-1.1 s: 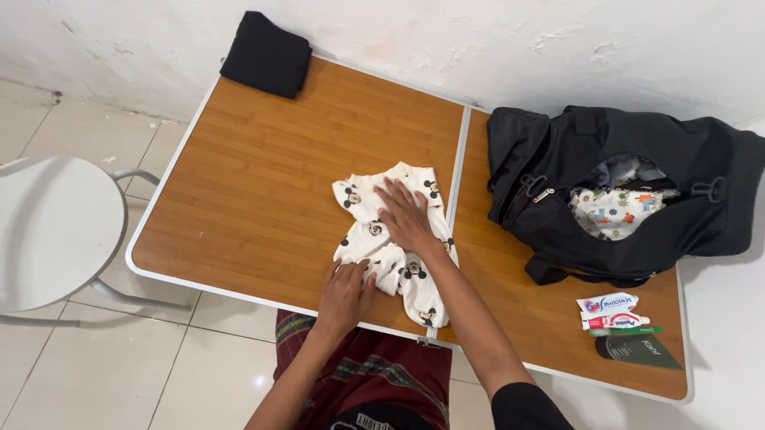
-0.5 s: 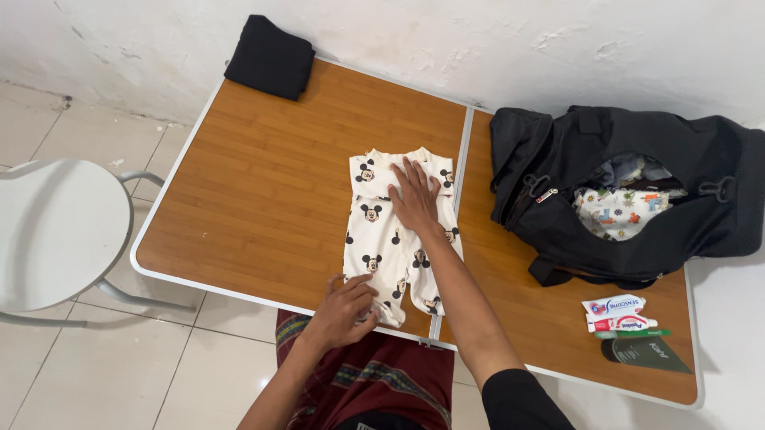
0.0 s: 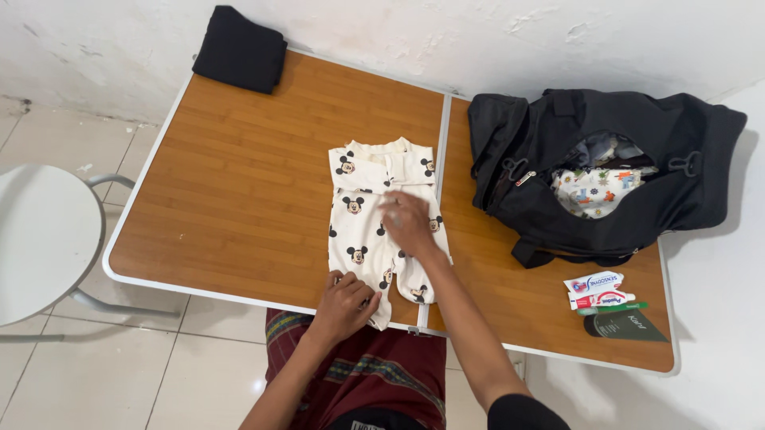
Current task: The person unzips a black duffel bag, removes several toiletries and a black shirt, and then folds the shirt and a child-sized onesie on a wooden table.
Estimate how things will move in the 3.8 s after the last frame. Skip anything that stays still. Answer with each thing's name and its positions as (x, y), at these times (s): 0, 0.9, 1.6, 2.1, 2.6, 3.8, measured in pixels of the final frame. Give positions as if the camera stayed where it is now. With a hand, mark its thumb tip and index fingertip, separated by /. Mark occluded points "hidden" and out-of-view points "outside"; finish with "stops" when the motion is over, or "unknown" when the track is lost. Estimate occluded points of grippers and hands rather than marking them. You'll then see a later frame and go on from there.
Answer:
white Mickey Mouse onesie: (385, 227) (384, 196) (381, 205) stops
left hand: (378, 294)/(367, 299) (380, 282)/(369, 278) (396, 302)/(400, 287) (411, 303)/(413, 292) (387, 262)/(383, 251) (375, 172)/(366, 148)
right hand: (383, 218)/(380, 210) (370, 200)/(370, 176) (376, 196)/(369, 183) (370, 208)/(368, 183) stops

